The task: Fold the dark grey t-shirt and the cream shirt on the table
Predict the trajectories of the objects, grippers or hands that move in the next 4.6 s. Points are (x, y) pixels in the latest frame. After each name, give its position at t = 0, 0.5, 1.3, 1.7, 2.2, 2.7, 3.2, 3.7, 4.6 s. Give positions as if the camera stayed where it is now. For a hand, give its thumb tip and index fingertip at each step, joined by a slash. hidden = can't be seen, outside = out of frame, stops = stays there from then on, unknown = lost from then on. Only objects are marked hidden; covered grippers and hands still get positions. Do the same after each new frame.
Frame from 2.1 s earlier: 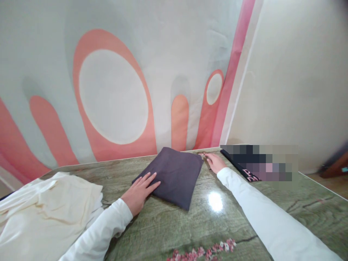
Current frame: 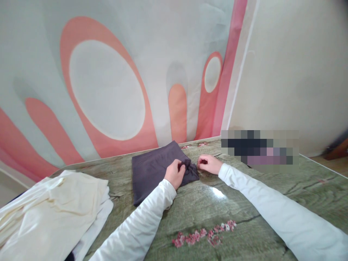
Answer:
folded dark grey t-shirt: (161, 167) (156, 167) (159, 168) (161, 167) (161, 169) (162, 169) (162, 172) (164, 173) (172, 178)
left hand: (184, 166)/(184, 168) (179, 158)/(179, 159) (188, 174)/(187, 170) (173, 189)/(177, 183) (148, 197)/(157, 187) (140, 205)/(152, 193) (150, 213)/(163, 203) (162, 223)/(171, 213) (144, 190)/(143, 180)
right hand: (199, 166)/(199, 167) (186, 168)/(190, 168) (189, 164)/(189, 164) (195, 164)/(195, 166) (198, 177)/(201, 176) (203, 173)/(205, 175) (195, 185)/(186, 173) (197, 180)/(193, 164) (194, 178)/(195, 162)

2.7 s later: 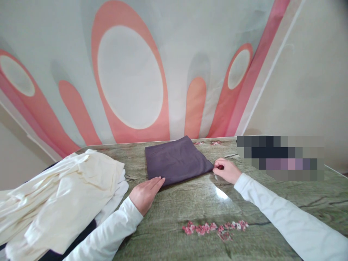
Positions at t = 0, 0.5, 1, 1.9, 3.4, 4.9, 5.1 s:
folded dark grey t-shirt: (175, 159) (176, 162) (178, 164) (183, 169) (191, 171) (212, 162) (210, 163)
left hand: (153, 189)/(165, 180) (163, 198)/(176, 191) (175, 208)/(183, 201) (157, 177)/(156, 167) (181, 217)/(184, 201) (176, 170)/(171, 164) (176, 170)/(172, 165)
right hand: (215, 169)/(217, 172) (208, 179)/(200, 167) (209, 175)/(206, 160) (206, 173)/(207, 158) (212, 172)/(211, 161) (234, 147)/(237, 143) (225, 144)/(226, 141)

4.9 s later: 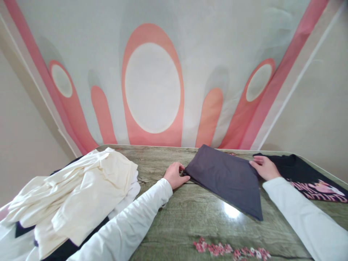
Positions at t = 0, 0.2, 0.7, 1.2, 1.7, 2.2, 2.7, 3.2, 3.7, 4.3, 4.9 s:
folded dark grey t-shirt: (226, 175) (225, 175) (226, 173) (230, 170) (232, 168) (227, 170) (226, 169) (226, 169) (225, 169) (227, 168) (225, 166)
left hand: (188, 177)/(183, 171) (188, 177)/(184, 172) (185, 176)/(184, 175) (191, 173)/(189, 170) (196, 165)/(194, 165) (190, 167)/(190, 165) (187, 165)/(187, 165) (183, 172)/(188, 163) (185, 163)/(182, 169) (194, 160)/(192, 164) (198, 164)/(198, 164)
right hand: (251, 161)/(255, 157) (243, 157)/(243, 154) (193, 173)/(195, 173) (212, 155)/(211, 156) (215, 153)/(214, 154) (197, 163)/(198, 165) (191, 175)/(189, 170) (194, 181)/(191, 172) (194, 175)/(190, 173) (208, 180)/(204, 173) (215, 169)/(216, 171)

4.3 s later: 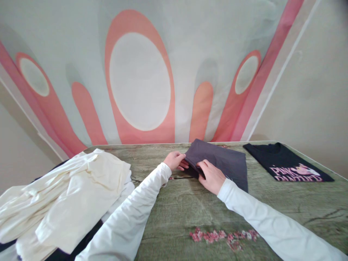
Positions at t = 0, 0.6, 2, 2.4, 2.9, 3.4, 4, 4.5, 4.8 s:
folded dark grey t-shirt: (219, 160) (216, 158) (220, 163) (217, 159) (213, 166) (215, 163) (215, 162) (204, 166) (206, 160)
left hand: (187, 155)/(185, 160) (191, 159)/(192, 159) (191, 156)/(190, 156) (181, 149)/(180, 155) (184, 167)/(178, 165) (179, 163)/(175, 162) (205, 176)/(206, 167) (180, 158)/(179, 151) (207, 175)/(207, 162)
right hand: (201, 173)/(197, 167) (208, 162)/(208, 164) (202, 152)/(199, 154) (193, 167)/(188, 162) (206, 172)/(198, 162) (232, 207)/(219, 186) (237, 187)/(227, 180) (226, 209)/(216, 192) (249, 170)/(245, 165)

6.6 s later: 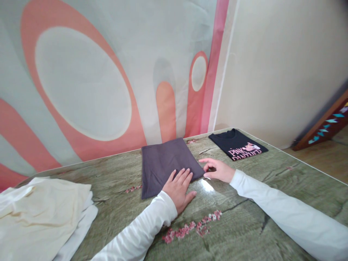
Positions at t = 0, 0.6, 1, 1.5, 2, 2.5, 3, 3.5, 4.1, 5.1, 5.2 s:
right hand: (205, 176)/(200, 163) (208, 176)/(200, 164) (208, 174)/(200, 163) (208, 173)/(200, 163) (209, 172)/(196, 167) (200, 169)/(193, 162) (184, 155)/(182, 147) (177, 149)/(177, 142) (179, 161)/(177, 153) (176, 171)/(173, 162) (170, 178)/(165, 170)

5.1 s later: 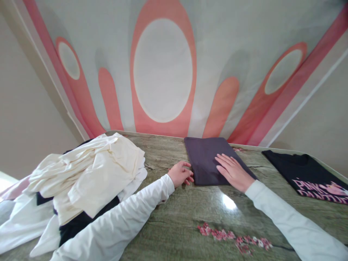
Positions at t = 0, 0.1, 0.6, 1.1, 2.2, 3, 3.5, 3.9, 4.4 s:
folded dark grey t-shirt: (214, 158) (214, 158) (214, 159) (215, 159) (216, 158) (214, 157) (214, 158) (215, 160) (216, 165)
left hand: (191, 173)/(191, 168) (192, 174)/(192, 168) (200, 181)/(200, 168) (197, 188)/(204, 169) (189, 185)/(197, 174) (204, 203)/(205, 180) (203, 197)/(203, 181) (198, 182)/(193, 183) (211, 212)/(214, 189)
right hand: (219, 169)/(215, 159) (212, 174)/(207, 164) (209, 177)/(204, 167) (208, 177)/(204, 166) (204, 201)/(196, 180) (224, 181)/(223, 165) (238, 177)/(238, 166) (238, 182)/(241, 178) (232, 183)/(229, 169)

